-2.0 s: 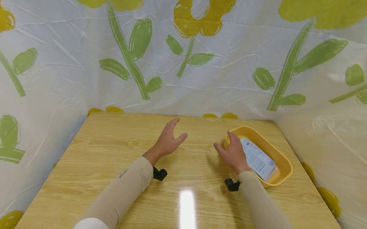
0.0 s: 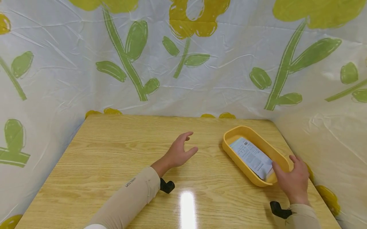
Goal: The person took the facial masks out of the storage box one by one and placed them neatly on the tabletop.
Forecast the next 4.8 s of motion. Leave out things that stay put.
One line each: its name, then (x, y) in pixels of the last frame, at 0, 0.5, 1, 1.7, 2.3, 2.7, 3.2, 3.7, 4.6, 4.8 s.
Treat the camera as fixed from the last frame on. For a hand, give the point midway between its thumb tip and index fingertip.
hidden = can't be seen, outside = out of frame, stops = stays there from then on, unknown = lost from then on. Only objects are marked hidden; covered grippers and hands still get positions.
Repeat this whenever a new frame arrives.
yellow plastic storage box: (256, 156) (256, 156) (256, 156) (251, 157) (243, 158) (240, 160) (238, 163) (237, 164) stops
light blue facial mask packet: (252, 157) (252, 157) (252, 157) (252, 157) (252, 157) (252, 157) (252, 157) (252, 157) (232, 165) (233, 165)
left hand: (201, 140) (202, 141) (201, 142) (201, 142) (209, 144) (216, 147) (222, 150) (227, 152) (232, 160) (231, 161)
right hand: (290, 160) (286, 164) (287, 166) (282, 169) (275, 171) (272, 172) (270, 174) (269, 176) stops

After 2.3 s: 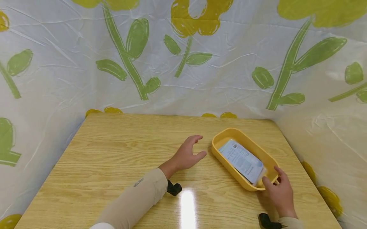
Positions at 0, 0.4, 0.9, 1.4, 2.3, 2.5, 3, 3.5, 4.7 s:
yellow plastic storage box: (245, 159) (242, 161) (240, 163) (239, 165) stops
light blue facial mask packet: (241, 161) (241, 161) (241, 161) (241, 161) (237, 168) (237, 168) (240, 171) (240, 173) (236, 169)
left hand: (211, 144) (218, 148) (224, 150) (229, 153) (234, 160) (233, 162) (233, 162) (235, 160) (236, 158)
right hand: (277, 171) (274, 172) (272, 175) (272, 176) stops

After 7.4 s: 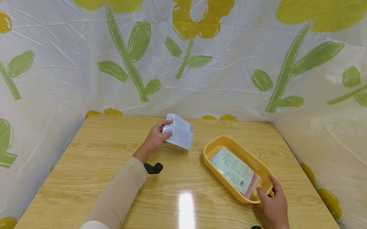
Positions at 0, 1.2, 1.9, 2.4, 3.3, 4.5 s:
light blue facial mask packet: (178, 132) (163, 133) (161, 132) (160, 131) (160, 128) (158, 125)
left hand: (178, 128) (163, 130) (159, 129) (159, 131) (157, 129) (154, 130)

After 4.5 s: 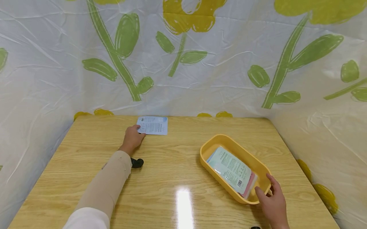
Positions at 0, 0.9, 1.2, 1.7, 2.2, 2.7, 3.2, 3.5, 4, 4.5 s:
light green facial mask packet: (229, 169) (229, 169) (229, 169) (229, 169) (229, 169) (230, 170) (231, 170) (231, 170) (234, 173) (236, 175)
left hand: (148, 130) (175, 126) (194, 132) (220, 146) (227, 158) (225, 163) (224, 163) (225, 163) (227, 165) (230, 167)

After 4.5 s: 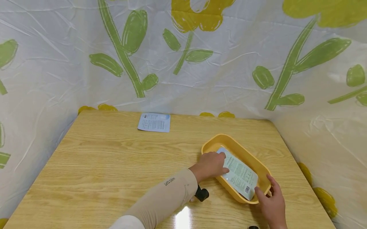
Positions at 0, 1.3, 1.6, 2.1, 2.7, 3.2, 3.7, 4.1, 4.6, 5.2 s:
light green facial mask packet: (237, 174) (238, 173) (239, 173) (239, 165) (231, 154) (219, 144) (205, 140) (191, 138) (180, 136) (164, 138)
left hand: (231, 166) (242, 164) (241, 166) (240, 159) (230, 147) (216, 139) (201, 135) (188, 133) (176, 133) (162, 136)

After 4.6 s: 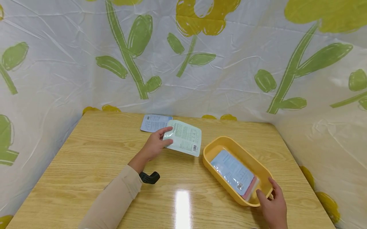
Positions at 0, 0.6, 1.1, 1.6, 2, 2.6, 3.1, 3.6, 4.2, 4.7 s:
light green facial mask packet: (182, 137) (167, 139) (159, 141) (154, 144) stops
left hand: (179, 135) (165, 137) (157, 138) (150, 141) (150, 143) (151, 143) (151, 146) (151, 146) (160, 141) (175, 142)

